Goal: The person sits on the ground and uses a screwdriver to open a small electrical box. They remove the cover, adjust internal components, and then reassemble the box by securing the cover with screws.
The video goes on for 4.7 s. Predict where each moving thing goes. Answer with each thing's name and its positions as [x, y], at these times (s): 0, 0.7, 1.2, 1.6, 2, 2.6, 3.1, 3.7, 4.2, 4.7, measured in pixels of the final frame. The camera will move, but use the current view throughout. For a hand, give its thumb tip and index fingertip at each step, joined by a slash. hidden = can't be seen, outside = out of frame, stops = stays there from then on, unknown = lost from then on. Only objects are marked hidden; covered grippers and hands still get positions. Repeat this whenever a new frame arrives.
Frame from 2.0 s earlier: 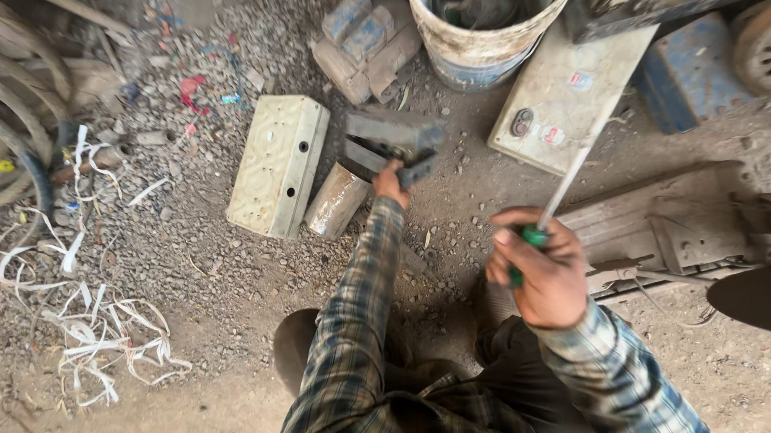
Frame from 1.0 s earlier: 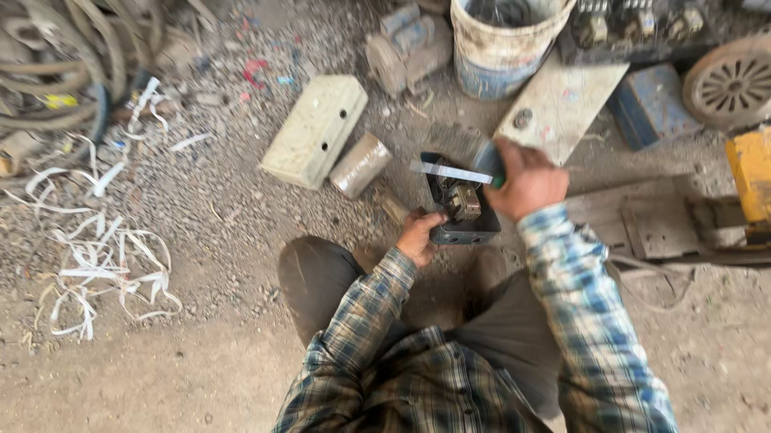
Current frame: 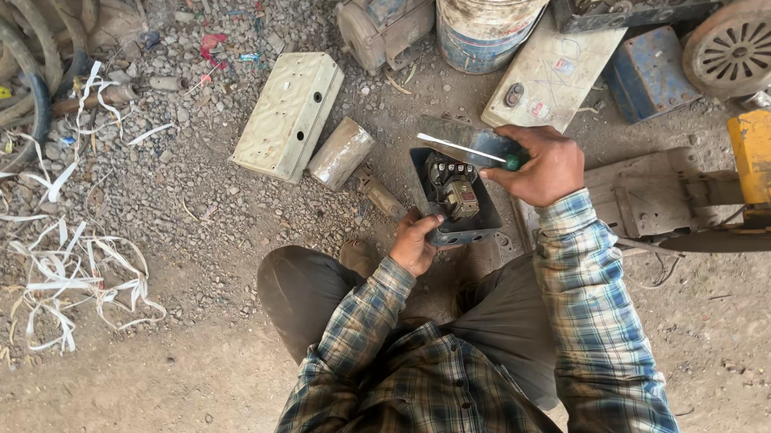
green-handled screwdriver: [477, 153] [530, 115] [483, 135] [498, 118] [456, 139] [487, 148] [491, 139] [484, 132] [498, 129] [504, 190]
metal electrical box base with contactor: [455, 198] [430, 198] [429, 180] [397, 193] [411, 208] [443, 213] stops
grey-blue metal box cover: [470, 142] [443, 159] [438, 167] [432, 173] [443, 195] [448, 207] stops
dusty angle grinder: [382, 196] [382, 196] [382, 196] [382, 196] [382, 196] [382, 196] [392, 189] [376, 203] [335, 219] [335, 219]
left hand: [438, 217]/[438, 206] [423, 223]/[419, 193] [422, 220]/[405, 169] [399, 218]/[392, 173] [409, 231]/[396, 215] [404, 225]/[379, 223] [413, 219]/[393, 227] [377, 225]/[368, 228] [385, 171]/[353, 158] [418, 189]/[425, 170]
right hand: [485, 170]/[502, 127] [511, 135]/[519, 129] [474, 170]/[478, 158] [488, 145]/[495, 146] [461, 165]/[474, 154] [490, 170]/[501, 161] [492, 173]/[497, 157] [491, 171]/[493, 148] [515, 160]/[520, 136] [533, 210]/[526, 187]

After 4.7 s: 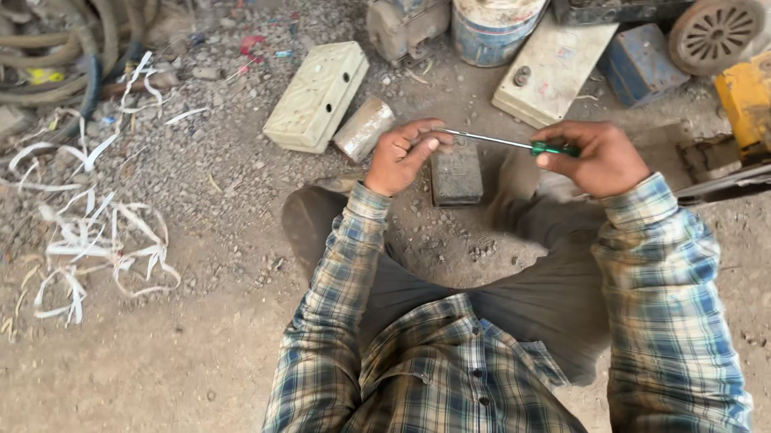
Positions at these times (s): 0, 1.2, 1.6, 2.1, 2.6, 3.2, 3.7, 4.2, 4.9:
green-handled screwdriver: [516, 144] [495, 150] [492, 150] [493, 153] [497, 154] [504, 164] [511, 159] [511, 165] [512, 167]
left hand: [433, 142]/[441, 124] [437, 230]/[461, 210] [444, 231]/[466, 210] [455, 231]/[471, 208] [449, 231]/[472, 206] [458, 229]/[477, 207] [470, 232]/[482, 210] [471, 232]/[480, 211] [464, 232]/[477, 213]
right hand: [542, 163]/[536, 143] [495, 146]/[504, 141] [492, 144]/[499, 139] [493, 146]/[500, 141] [494, 148]/[501, 141] [496, 159]/[507, 163] [504, 157]/[517, 153] [504, 160]/[514, 163] [517, 167]/[522, 165]

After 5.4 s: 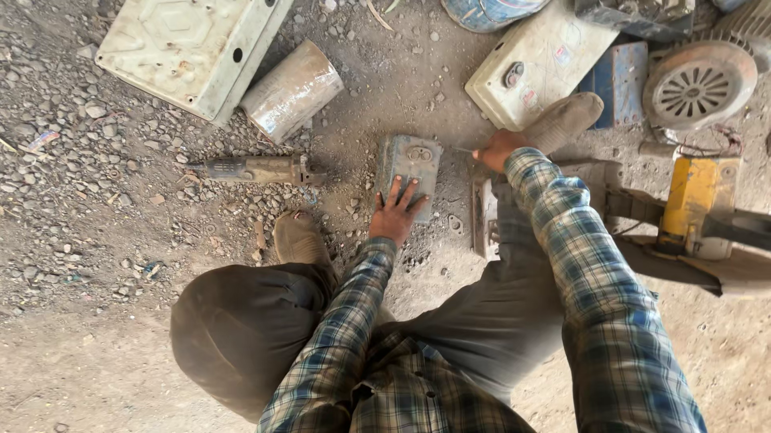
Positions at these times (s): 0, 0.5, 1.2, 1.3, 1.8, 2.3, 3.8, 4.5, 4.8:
green-handled screwdriver: [471, 152] [468, 155] [450, 213] [447, 221] [434, 264] stops
metal electrical box base with contactor: [399, 179] [399, 179] [383, 187] [387, 185] [396, 183] [390, 199] [376, 212] [378, 206] [366, 209]
grey-blue metal box cover: [411, 177] [411, 177] [413, 190] [420, 193] [435, 191] [444, 204] [432, 220] [427, 212] [446, 211]
left hand: [404, 216]/[426, 196] [403, 217]/[424, 199] [392, 202]/[382, 193] [391, 206]/[384, 194] [403, 218]/[368, 183] [383, 214]/[369, 189] [374, 198]/[367, 187] [383, 182]/[367, 174] [337, 174]/[324, 167]
right hand: [471, 151]/[496, 146] [482, 171]/[490, 165] [406, 260]/[415, 200] [397, 258]/[406, 202] [414, 224]/[431, 181] [454, 211]/[461, 184] [391, 239]/[405, 202] [364, 239]/[388, 191] [434, 207]/[447, 182]

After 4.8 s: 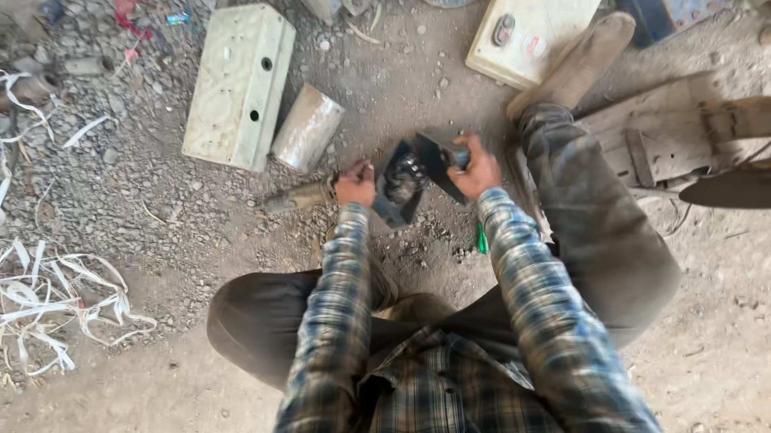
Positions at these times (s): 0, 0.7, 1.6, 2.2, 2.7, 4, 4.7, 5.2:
metal electrical box base with contactor: [400, 184] [397, 180] [401, 178] [404, 187] [395, 184] [417, 200] [411, 200] [407, 205]
grey-blue metal box cover: [445, 164] [443, 163] [449, 163] [420, 168] [427, 147] [450, 183] [448, 179] [437, 181]
left hand: [368, 161]/[363, 159] [363, 159]/[374, 175] [369, 155]/[374, 164] [389, 155]/[389, 170] [361, 171]/[360, 183] [423, 215]/[387, 179] [415, 212]/[381, 172] [406, 214]/[372, 177]
right hand: [453, 165]/[461, 137] [435, 171]/[449, 143] [459, 153]/[461, 144] [421, 174]/[427, 163] [455, 182]/[467, 175] [447, 185]/[463, 164] [435, 193]/[457, 169] [437, 202]/[447, 153]

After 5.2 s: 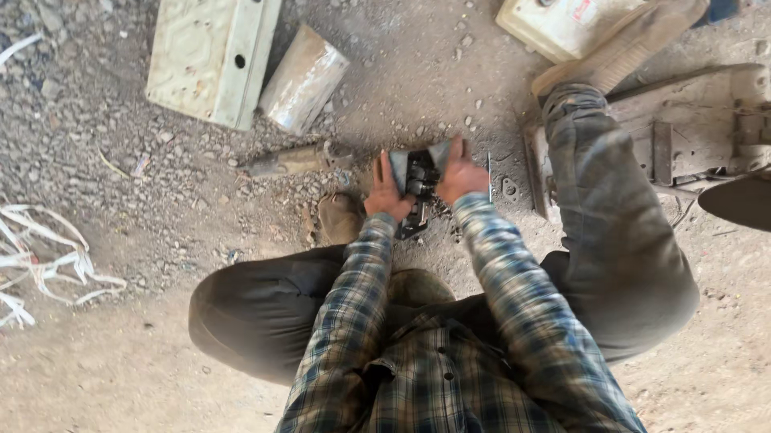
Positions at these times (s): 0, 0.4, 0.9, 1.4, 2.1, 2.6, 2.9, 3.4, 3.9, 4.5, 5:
metal electrical box base with contactor: [412, 189] [406, 174] [413, 157] [392, 167] [388, 170] [391, 170] [405, 158] [390, 166] [384, 151] [369, 147] [372, 194]
grey-blue metal box cover: [448, 166] [452, 181] [455, 176] [467, 174] [476, 170] [449, 160] [428, 166] [486, 158] [477, 152] [729, 51] outside
left hand: [410, 198]/[376, 153] [402, 191]/[375, 166] [396, 162]/[393, 146] [380, 157]/[379, 138] [363, 157]/[373, 138] [369, 163]/[365, 161] [396, 160]/[395, 159] [366, 159]/[368, 137] [355, 148]/[351, 125] [315, 169]/[296, 135] [317, 208]/[296, 174]
right hand: [445, 189]/[464, 135] [442, 177]/[470, 125] [463, 185]/[471, 155] [493, 183]/[483, 152] [504, 158]/[498, 141] [452, 173]/[469, 169] [402, 204]/[414, 174] [518, 176]/[538, 158] [499, 174]/[502, 184] [665, 184]/[645, 179] [756, 282]/[747, 264]

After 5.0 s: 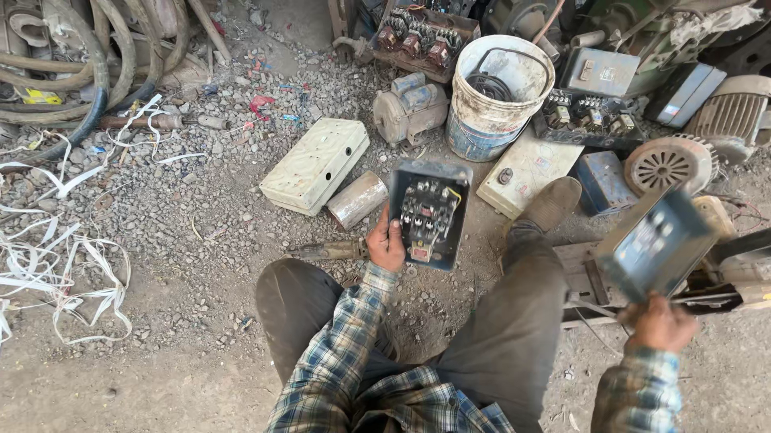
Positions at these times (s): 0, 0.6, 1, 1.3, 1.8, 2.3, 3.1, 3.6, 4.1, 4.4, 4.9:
metal electrical box base with contactor: [428, 216] [433, 226] [395, 221] [399, 223] [400, 220] [409, 214] [437, 222] [452, 218] [451, 228] [442, 250] [416, 271]
grey-blue metal box cover: [657, 244] [581, 360] [583, 395] [580, 397] [582, 394] [576, 398] hidden hidden hidden hidden hidden
left hand: [395, 221]/[389, 201] [403, 226]/[408, 211] [395, 230]/[435, 225] [396, 232]/[439, 229] [396, 232]/[430, 234] [396, 231]/[430, 232] [410, 235]/[401, 214] [418, 240]/[390, 216] [426, 250]/[425, 223] [429, 270]/[421, 250] [408, 288]/[396, 272]
right hand: [653, 301]/[644, 294] [600, 376]/[604, 377] [588, 383]/[605, 389] [577, 371]/[588, 374] [572, 366]/[583, 365] [578, 356]/[588, 352] [549, 259]/[557, 242] [461, 269]/[459, 252] [470, 274]/[465, 259] [491, 286]/[488, 280] [472, 329]/[481, 329]

